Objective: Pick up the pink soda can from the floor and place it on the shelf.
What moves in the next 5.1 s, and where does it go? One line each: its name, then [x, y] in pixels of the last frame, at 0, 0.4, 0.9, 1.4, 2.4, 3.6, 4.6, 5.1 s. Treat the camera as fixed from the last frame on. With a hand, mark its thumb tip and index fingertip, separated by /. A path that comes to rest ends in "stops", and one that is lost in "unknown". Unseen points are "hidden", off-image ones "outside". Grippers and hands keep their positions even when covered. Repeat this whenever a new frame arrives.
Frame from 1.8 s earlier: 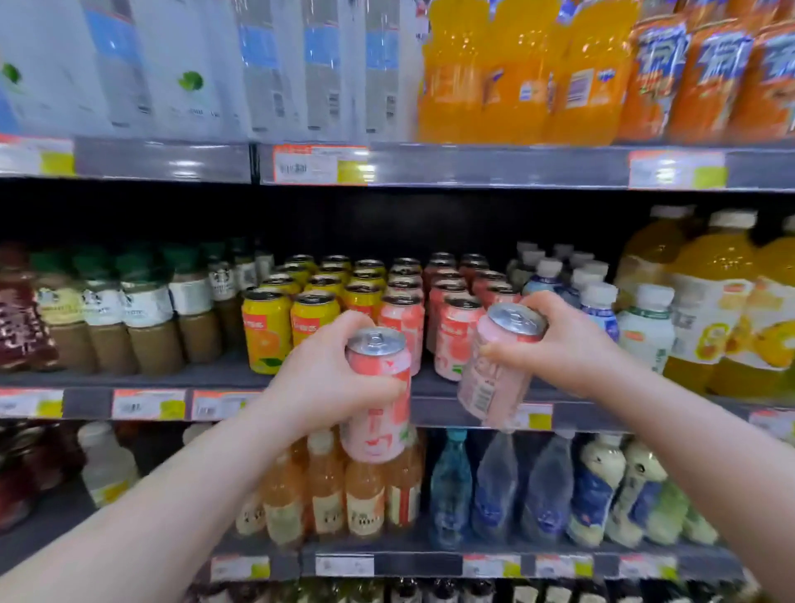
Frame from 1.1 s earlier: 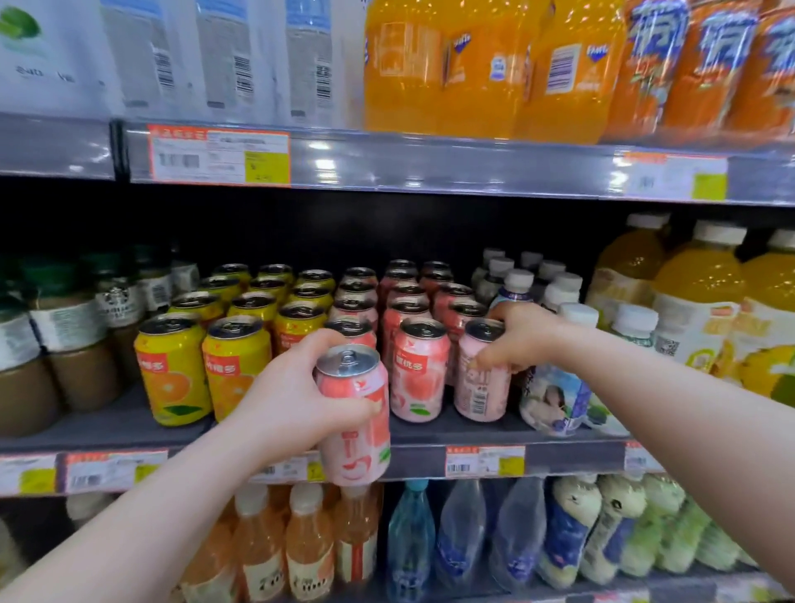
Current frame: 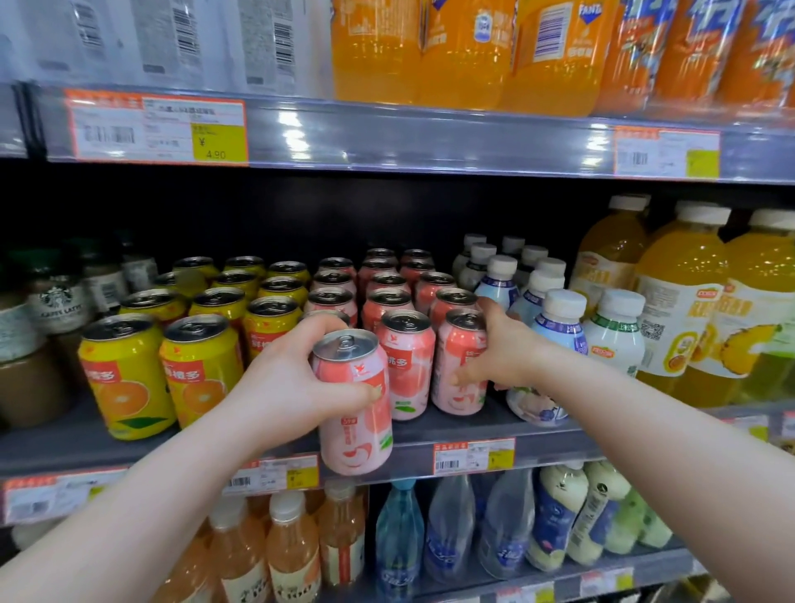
pink peach soda can: [353, 402] [347, 400] [280, 403] [268, 399] [321, 378] [345, 368] [350, 371] [353, 372]
pink peach soda can: [461, 363] [460, 361] [457, 384] stops
pink peach soda can: [324, 348] [324, 348] [324, 348] [328, 367] [344, 332] [338, 303] stops
yellow orange drink can: [271, 326] [271, 326] [271, 326] [271, 326] [271, 326] [271, 326] [271, 326] [272, 350]
left hand: [378, 394]/[361, 334] [371, 391]/[356, 323] [304, 394]/[282, 337] [288, 394]/[264, 333] [341, 369]/[307, 305] [351, 395]/[327, 356] [360, 356]/[356, 293] [211, 385]/[205, 293]
right hand: [447, 379]/[474, 299] [447, 372]/[469, 296] [325, 350]/[328, 292] [325, 369]/[326, 303] [350, 339]/[332, 294] [344, 339]/[324, 305] [412, 352]/[375, 311] [266, 331]/[264, 283]

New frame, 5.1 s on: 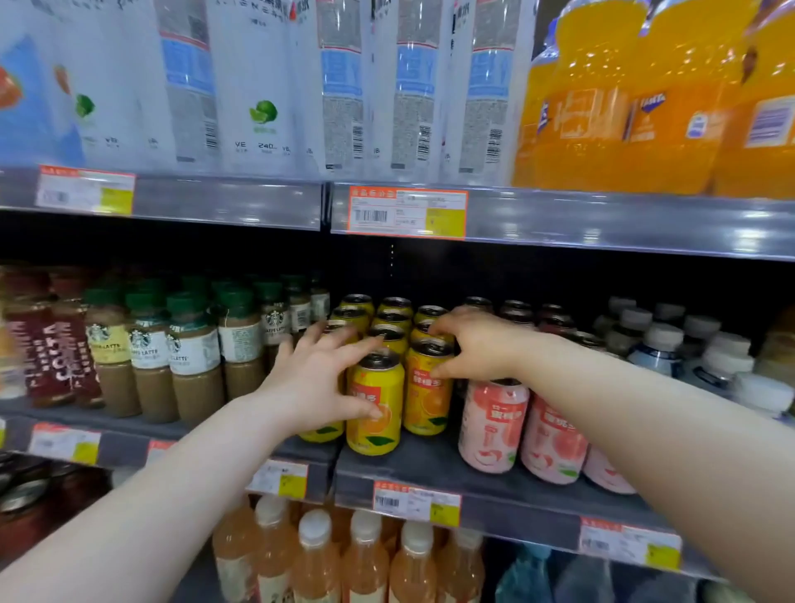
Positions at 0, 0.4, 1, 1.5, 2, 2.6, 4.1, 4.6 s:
yellow orange drink can: [429, 387] [421, 393] [423, 407] [432, 421] stops
yellow orange drink can: [322, 420] [322, 420] [322, 420] [322, 420] [322, 420] [322, 420] [306, 392] [310, 392]
left hand: [383, 409]/[382, 330] [381, 396]/[392, 337] [386, 404]/[390, 330] [371, 344]/[364, 311] [382, 362]/[368, 317] [381, 368]/[368, 314] [326, 405]/[310, 338] [320, 420]/[305, 348]
right hand: [427, 369]/[424, 325] [418, 386]/[417, 335] [426, 407]/[417, 338] [435, 334]/[431, 314] [413, 347]/[416, 313] [423, 355]/[426, 337] [357, 385]/[354, 339] [374, 371]/[366, 323]

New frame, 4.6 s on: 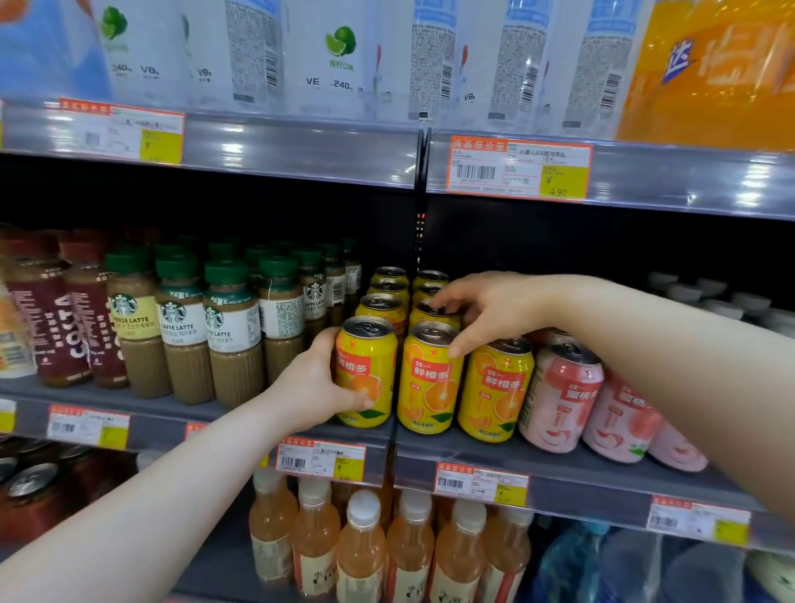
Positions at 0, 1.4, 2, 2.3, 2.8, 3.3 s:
pink peach soda can: [681, 445] [681, 445] [702, 418] [706, 419] [700, 431] [700, 431]
yellow orange drink can: [430, 378] [432, 362] stops
left hand: [376, 401]/[350, 324] [395, 371]/[349, 289] [576, 390]/[555, 311] [580, 382]/[578, 333] [584, 383]/[573, 332] [574, 380]/[567, 331]
right hand: [441, 350]/[421, 298] [506, 315]/[497, 276] [703, 405]/[679, 357] [693, 384]/[672, 353] [629, 391]/[613, 345] [640, 392]/[611, 350]

